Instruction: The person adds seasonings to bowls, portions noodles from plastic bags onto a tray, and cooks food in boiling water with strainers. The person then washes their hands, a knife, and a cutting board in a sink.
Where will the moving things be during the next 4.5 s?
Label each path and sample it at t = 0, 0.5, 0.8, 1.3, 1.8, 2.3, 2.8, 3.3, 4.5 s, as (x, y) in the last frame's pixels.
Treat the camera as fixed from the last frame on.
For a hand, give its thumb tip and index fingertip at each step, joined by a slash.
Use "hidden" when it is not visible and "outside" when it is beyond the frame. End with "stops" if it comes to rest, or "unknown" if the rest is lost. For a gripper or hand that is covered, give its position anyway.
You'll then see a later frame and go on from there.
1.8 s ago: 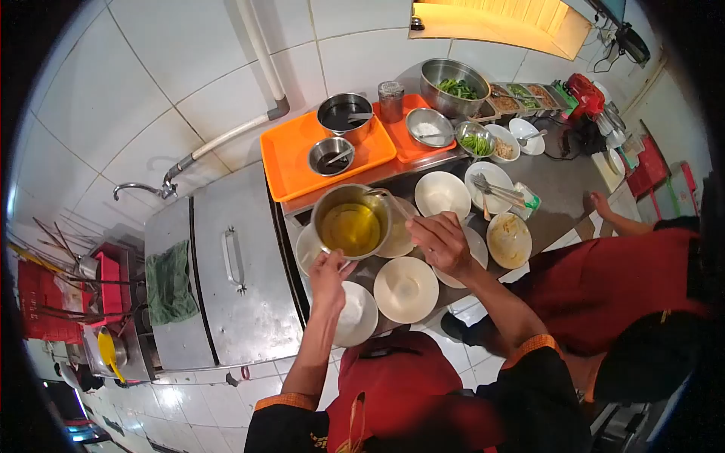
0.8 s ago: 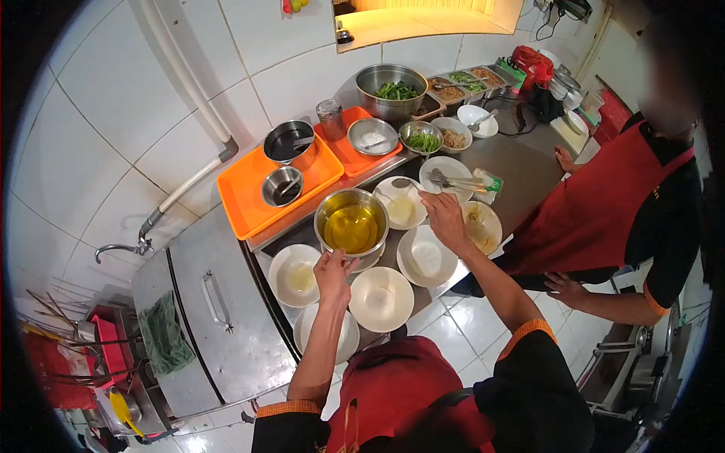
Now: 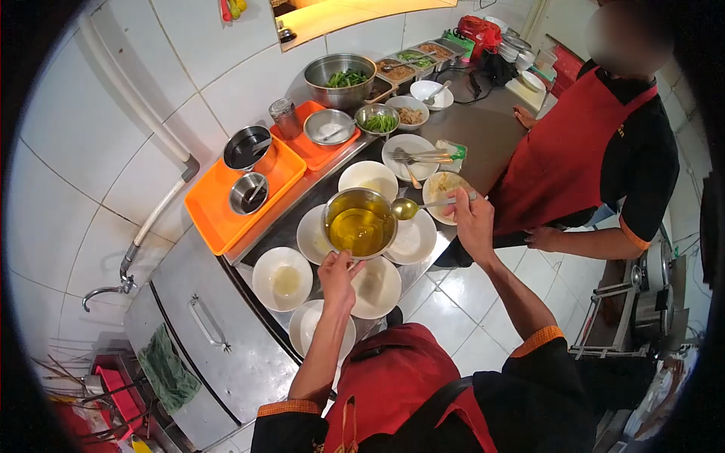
steel pot of yellow oil: (360, 223) (348, 235) (355, 252) (312, 271) (298, 287) (286, 314) (236, 321) (245, 319) (193, 180)
small steel ladle: (424, 206) (431, 221) (375, 254) (394, 270) (398, 267) (339, 305) (331, 320) (305, 328) hidden
left hand: (348, 251)/(347, 257) (335, 265)/(333, 272) (342, 279)/(341, 289) (302, 300)/(304, 304) (290, 315)/(293, 317) (283, 338)/(285, 348) (241, 346)/(244, 352) (248, 344)/(249, 350) (200, 204)/(197, 193)
right hand: (460, 191)/(449, 197) (455, 227)/(451, 222) (392, 269)/(387, 266) (424, 260)/(415, 265) (425, 276)/(414, 276) (355, 296)/(348, 302) (341, 345)/(332, 337) (326, 364)/(315, 356) (496, 279)/(527, 262)

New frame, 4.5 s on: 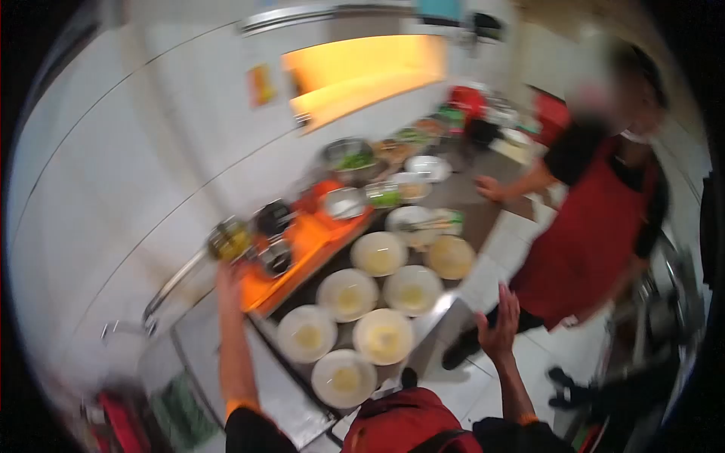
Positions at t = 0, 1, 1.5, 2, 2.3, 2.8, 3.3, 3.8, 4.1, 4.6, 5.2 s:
steel pot of yellow oil: (230, 240) (238, 249) (241, 255) stops
steel bowl of white seasoning: (344, 203) (344, 203) (344, 203) (344, 203) (344, 203) (344, 203) (344, 203) (343, 204) (347, 200) (362, 268) (344, 295)
small metal spoon: (350, 208) (350, 208) (350, 208) (350, 208) (350, 208) (350, 208) (350, 208) (350, 208) (353, 202) (362, 280) (362, 294)
left hand: (236, 262)/(233, 253) (235, 267)/(237, 270) (281, 279)/(286, 279) (292, 263)/(296, 268) (290, 266)/(293, 271) (298, 274)/(301, 277) (327, 215)/(330, 219) (331, 213)/(331, 213) (336, 219)/(335, 218) (355, 296)/(355, 304) (344, 321)/(344, 329)
right hand: (493, 307)/(515, 288) (441, 311)/(442, 304) (419, 309)/(417, 310) (437, 313)/(434, 314) (449, 316)/(446, 317) (443, 314)/(440, 315) (459, 315)/(455, 315) (467, 318)/(463, 319) (458, 315)/(455, 315) (386, 288)/(387, 280) (376, 295)/(377, 293)

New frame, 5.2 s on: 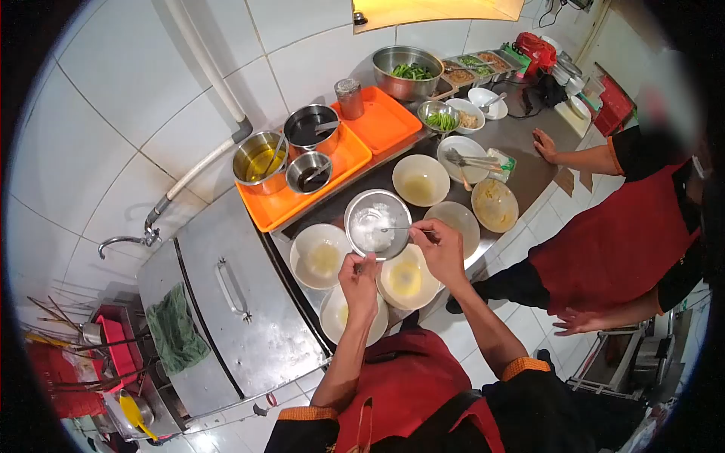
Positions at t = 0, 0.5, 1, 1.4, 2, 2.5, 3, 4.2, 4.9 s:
steel bowl of white seasoning: (377, 224) (320, 243) (285, 259) (305, 242) (348, 214) (382, 184) (393, 176) (369, 274) (353, 256)
small metal spoon: (399, 228) (347, 244) (318, 258) (329, 250) (377, 219) (408, 187) (444, 166) (386, 284) (364, 260)
left hand: (370, 255)/(368, 264) (317, 273)/(316, 282) (286, 283)/(287, 293) (302, 267)/(303, 276) (344, 239)/(344, 247) (379, 207)/(378, 214) (394, 196)/(392, 202) (359, 302)/(357, 311) (344, 284)/(342, 292)
right hand: (415, 232)/(416, 230) (360, 244)/(357, 242) (324, 258)/(320, 254) (337, 248)/(335, 245) (388, 218)/(387, 215) (422, 186)/(420, 184) (451, 171)/(450, 169) (398, 283)/(396, 280) (387, 236)/(388, 233)

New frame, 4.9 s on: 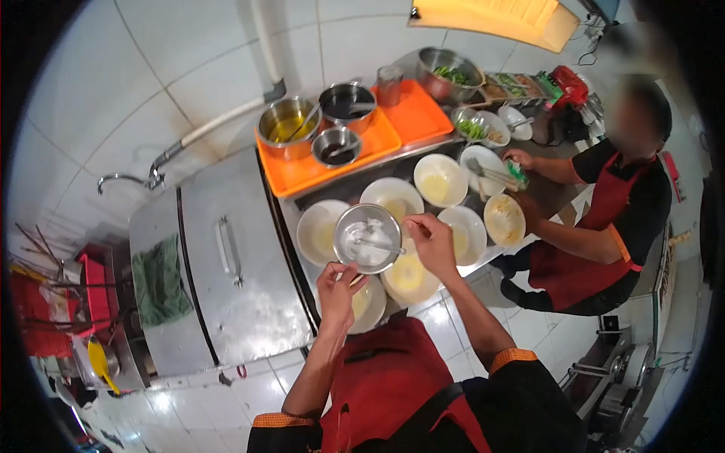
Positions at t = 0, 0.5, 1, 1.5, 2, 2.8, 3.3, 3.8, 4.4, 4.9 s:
steel bowl of white seasoning: (368, 238) (422, 111) (418, 110) stops
small metal spoon: (377, 245) (426, 122) (424, 121) stops
metal seasoning shaker: (390, 86) (390, 86) (390, 86) (390, 86) (390, 78) (458, 157) (460, 154) (435, 176) (405, 187) (337, 210)
left hand: (353, 264)/(350, 272) (411, 119)/(409, 124) (415, 136)/(409, 132) (420, 127)/(414, 124) (406, 83)/(382, 59) (365, 227)/(317, 209) (258, 335)/(228, 332) (241, 360)/(217, 360) (231, 379)/(210, 379) (225, 379)/(204, 381)
right hand: (407, 224)/(408, 222) (447, 113)/(446, 114) (446, 126)/(443, 122) (470, 137)/(471, 134) (486, 141)/(487, 139) (446, 172)/(468, 158) (441, 174)/(465, 161) (414, 187)/(447, 166) (385, 202)/(415, 182) (321, 237)/(347, 204)

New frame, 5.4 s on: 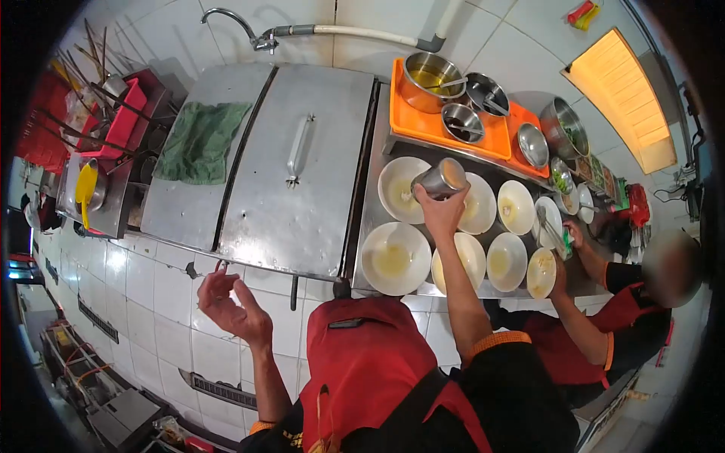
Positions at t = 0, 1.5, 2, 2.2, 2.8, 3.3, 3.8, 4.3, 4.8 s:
metal seasoning shaker: (441, 180) (487, 270) (520, 273) (535, 267) (530, 265) (569, 149) (539, 111) stops
left hand: (234, 283)/(210, 275) (264, 262)/(241, 250) (269, 255)/(246, 242) (277, 251)/(255, 239) (302, 243)/(281, 227) (317, 237)/(298, 225) (335, 283)/(323, 274) (363, 286)/(359, 286) (367, 280)/(362, 280)
right hand: (422, 194)/(455, 184) (470, 271)/(500, 266) (502, 267)/(536, 268) (520, 255)/(549, 261) (519, 258)/(544, 264) (563, 167)/(586, 145) (526, 110)/(534, 93) (499, 105)/(505, 106) (505, 82)/(504, 89)

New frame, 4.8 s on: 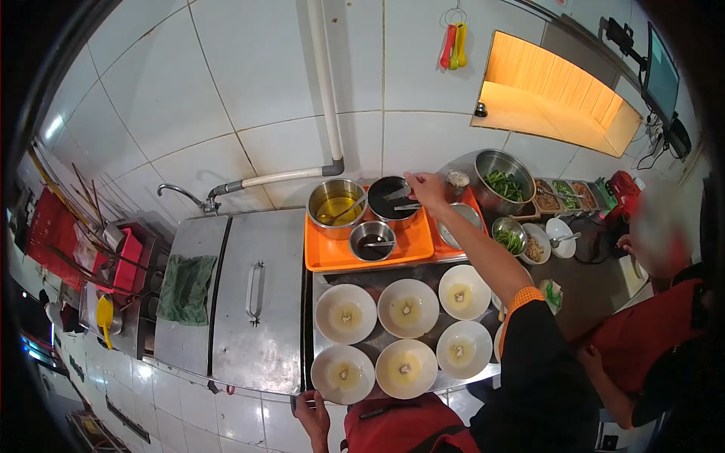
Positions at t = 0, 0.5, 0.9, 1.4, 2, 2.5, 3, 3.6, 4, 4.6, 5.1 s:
long-handled metal measuring spoon: (400, 194) (401, 199) (402, 204) (404, 192) (406, 183) (417, 208) (425, 188) (400, 191) (419, 211) (420, 365) (416, 375)
white ceramic bowl: (343, 375) (343, 375) (342, 375) (343, 375) (350, 309) (394, 224) (385, 230) (374, 260) (375, 272) (341, 362) (342, 374)
left hand: (317, 394)/(315, 394) (320, 395)/(318, 396) (334, 395)/(332, 391) (352, 398)/(361, 399) (337, 335)/(343, 352) (381, 246)/(383, 259) (374, 254)/(377, 266) (361, 285)/(366, 298) (358, 296)/(364, 312) (330, 384)/(330, 399) (331, 395)/(332, 410)
right hand: (404, 178)/(407, 183) (388, 215)/(404, 212) (398, 202)/(405, 203) (422, 178)/(425, 181) (430, 167)/(432, 170) (447, 190)/(448, 193) (447, 189)/(450, 190) (422, 178)/(424, 181) (447, 197)/(449, 201) (444, 368)/(447, 370) (435, 394)/(436, 393)

